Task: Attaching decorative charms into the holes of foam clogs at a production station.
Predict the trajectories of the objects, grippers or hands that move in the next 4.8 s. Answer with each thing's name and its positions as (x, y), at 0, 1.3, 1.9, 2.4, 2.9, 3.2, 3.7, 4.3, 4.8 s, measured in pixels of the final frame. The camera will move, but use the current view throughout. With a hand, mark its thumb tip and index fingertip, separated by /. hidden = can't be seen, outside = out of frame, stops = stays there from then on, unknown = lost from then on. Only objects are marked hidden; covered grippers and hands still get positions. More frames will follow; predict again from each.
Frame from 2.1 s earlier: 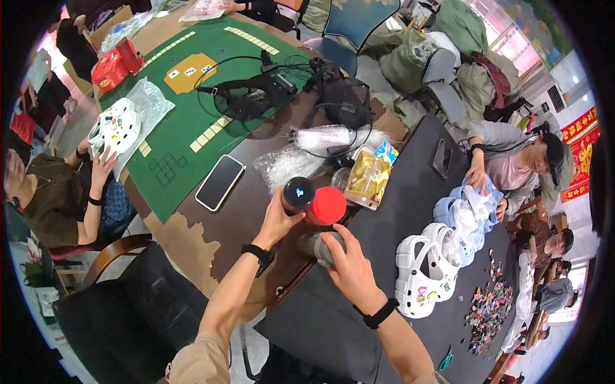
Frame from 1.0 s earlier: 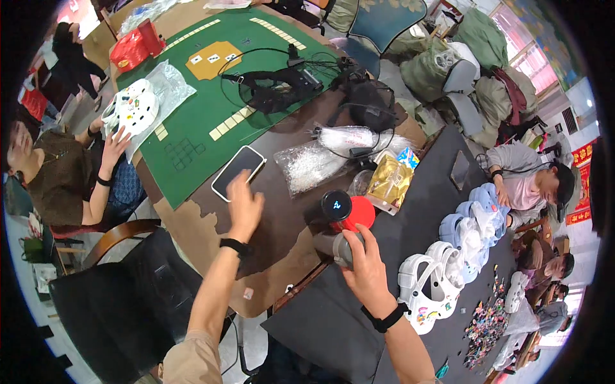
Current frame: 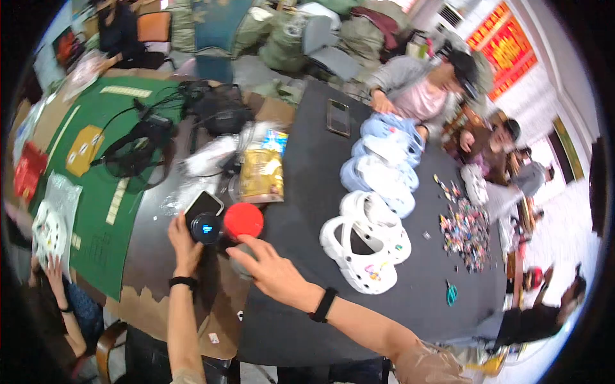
white-cased smartphone: (203, 208) hidden hidden (202, 240) stops
pair of decorated white clogs: (367, 242) (365, 243) (387, 264) (286, 356) (132, 277) (131, 242) (126, 258) stops
light blue clog with rainbow charm: (378, 186) (378, 186) (378, 186) (378, 186) (378, 186) (378, 186) (378, 186) (377, 192) (364, 190)
crumpled clear plastic bag: (381, 180) (381, 180) (381, 180) (381, 180) (381, 180) (381, 180) (381, 180) (381, 180) (372, 168)
left hand: (199, 240)/(180, 212) (361, 235)/(355, 216) (382, 257)/(367, 255) (240, 359)/(246, 354) (100, 289)/(103, 278) (118, 244)/(114, 236) (180, 307)/(180, 296) (309, 359)/(305, 347) outside/(294, 378)
right hand: (259, 275)/(234, 249) (412, 335)/(413, 321) (401, 332)/(409, 317) (404, 321)/(411, 307) (400, 320)/(406, 309) (405, 323)/(408, 314) (408, 277)/(410, 262) (400, 222)/(401, 207) (382, 193)/(377, 171)

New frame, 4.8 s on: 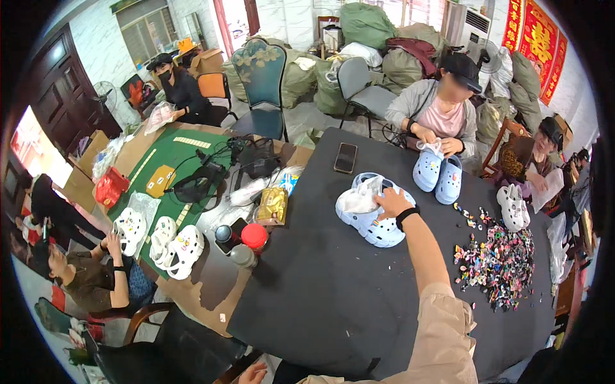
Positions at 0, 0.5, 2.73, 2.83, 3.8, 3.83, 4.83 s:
light blue clog with rainbow charm: (370, 220) (365, 258) (341, 344) (344, 343) (386, 324) stops
light blue clog with blue charm: (387, 192) (391, 222) (334, 310) (334, 309) (338, 317) stops
crumpled clear plastic bag: (359, 199) (356, 230) (301, 360) (305, 357) (378, 356) (383, 358) (374, 360)
small red charm: hidden hidden hidden hidden (461, 279) (460, 280) (409, 328)
left hand: (263, 372)/(263, 365) (272, 360)/(273, 352) (318, 343)/(325, 324) (319, 335)/(324, 323) (351, 352)/(347, 337) (358, 354)/(358, 341) (364, 335)/(367, 336)
right hand: (381, 222)/(377, 202) (372, 258)/(374, 243) (360, 350)/(369, 334) (373, 350)/(381, 336) (456, 289)/(458, 286) (456, 288)/(458, 286) (410, 332)/(406, 328)

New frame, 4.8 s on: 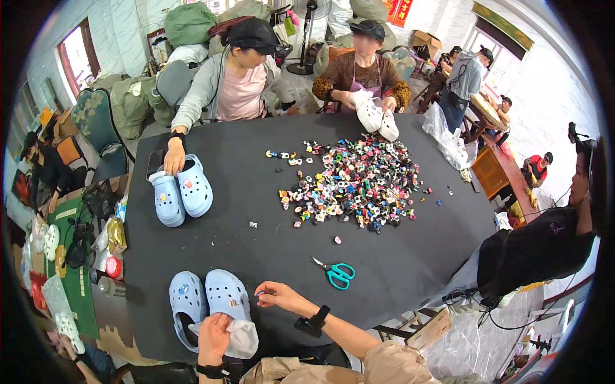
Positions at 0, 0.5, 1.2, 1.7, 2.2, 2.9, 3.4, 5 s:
light blue clog with rainbow charm: (228, 300) (229, 293) (226, 295) (226, 296) (240, 301) stops
small red charm: (258, 294) (259, 296) (223, 293) (219, 295) (235, 303) stops
left hand: (213, 316)/(220, 315) (220, 298)/(232, 296) (228, 305)/(232, 301) (226, 305)/(233, 300) (245, 306)/(249, 304) (244, 304)/(245, 299) (240, 307)/(243, 304) (185, 319)/(188, 318)
right hand: (261, 297)/(257, 295) (266, 299)/(263, 295) (236, 293)/(233, 290) (231, 290)/(232, 289) (248, 299)/(250, 297) (248, 300)/(229, 276) (262, 254)/(258, 248) (253, 264)/(249, 261)

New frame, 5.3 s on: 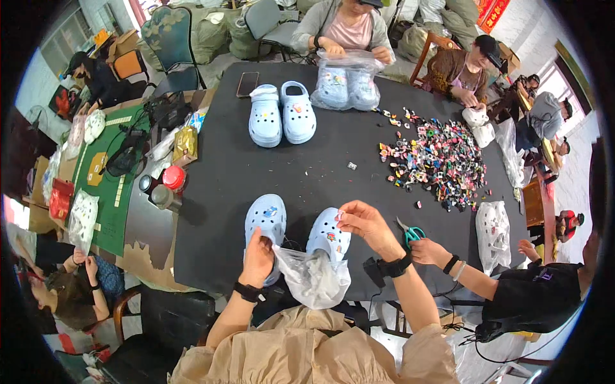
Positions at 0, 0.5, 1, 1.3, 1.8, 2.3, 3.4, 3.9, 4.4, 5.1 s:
light blue clog with blue charm: (265, 230) (271, 235) (266, 232) (270, 236) (259, 239) (262, 236) (267, 231) (269, 229) (271, 220) (279, 231)
small pink and white charm: (339, 216) (310, 220) hidden hidden hidden hidden hidden hidden hidden hidden
handful of assorted charms: hidden hidden hidden (423, 177) (378, 191) stops
small dark charm: hidden hidden hidden hidden hidden hidden (378, 199) (300, 204) hidden hidden
left hand: (258, 230)/(266, 231) (269, 238)/(271, 240) (257, 240)/(265, 237) (257, 249)/(261, 246) (245, 247)/(253, 247) (249, 246)/(257, 245) (257, 238)/(263, 236) (262, 234)/(268, 234) (268, 230)/(268, 223) (277, 239)/(278, 240)
right hand: (344, 216)/(340, 214) (317, 220)/(314, 218) (399, 189)/(398, 190) (415, 172)/(416, 174) (366, 189)/(368, 188) (419, 184)/(419, 185) (381, 197)/(378, 199) (301, 206)/(301, 206) (270, 213)/(269, 208) (294, 214)/(295, 210)

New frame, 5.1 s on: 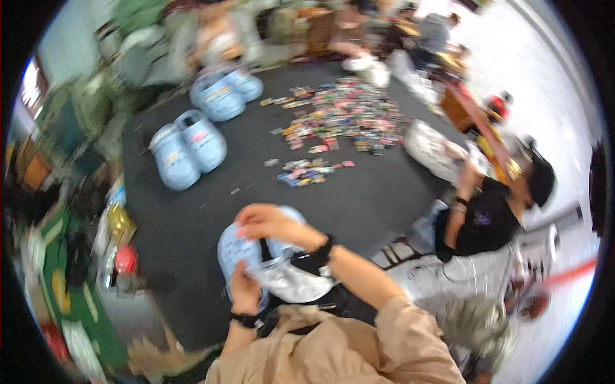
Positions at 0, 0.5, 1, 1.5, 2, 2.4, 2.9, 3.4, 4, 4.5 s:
light blue clog with blue charm: (239, 256) (239, 262) (240, 260) (239, 262) (235, 264) (237, 263) (234, 261) (232, 253) (257, 245) (244, 248)
crumpled clear plastic bag: (296, 280) (296, 280) (296, 280) (296, 280) (296, 280) (296, 280) (296, 280) (296, 280) (285, 269) (278, 270)
left hand: (242, 264)/(243, 265) (248, 266)/(248, 266) (248, 264)/(249, 261) (249, 263)/(251, 267) (238, 270)/(241, 269) (239, 270)/(241, 272) (230, 271)/(236, 270) (240, 275)/(238, 267) (313, 285)/(312, 272) (279, 281)/(279, 270)
right hand: (242, 233)/(240, 229) (242, 251)/(242, 248) (241, 235)/(242, 234) (241, 254)/(242, 249) (239, 262)/(235, 257) (241, 262)/(218, 235) (235, 261)/(219, 236) (289, 262)/(285, 237) (290, 285)/(297, 252) (288, 280)/(286, 271)

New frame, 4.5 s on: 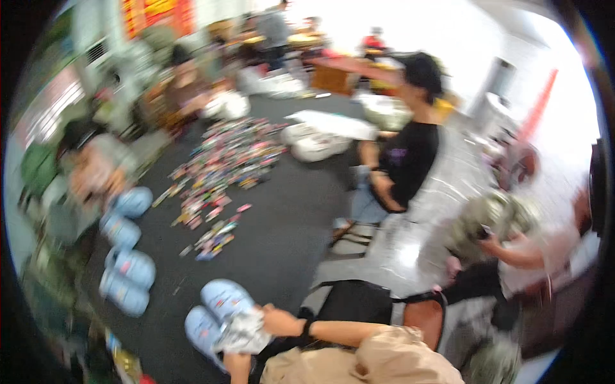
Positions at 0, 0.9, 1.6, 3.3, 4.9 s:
light blue clog with rainbow charm: (229, 302) (225, 312) (193, 337) outside hidden
light blue clog with blue charm: (205, 332) (211, 346) (180, 369) outside hidden
crumpled clear plastic bag: (244, 331) (243, 334) (208, 364) outside hidden
small red charm: hidden (218, 311) (181, 335) hidden hidden
left hand: (250, 339)/(244, 331) (245, 342)/(241, 344) (209, 368)/(202, 367) outside (143, 331)/(139, 324)
right hand: (262, 332)/(256, 326) (264, 334)/(252, 320) (257, 334)/(242, 323) (278, 309)/(270, 299) (283, 309)/(286, 302)

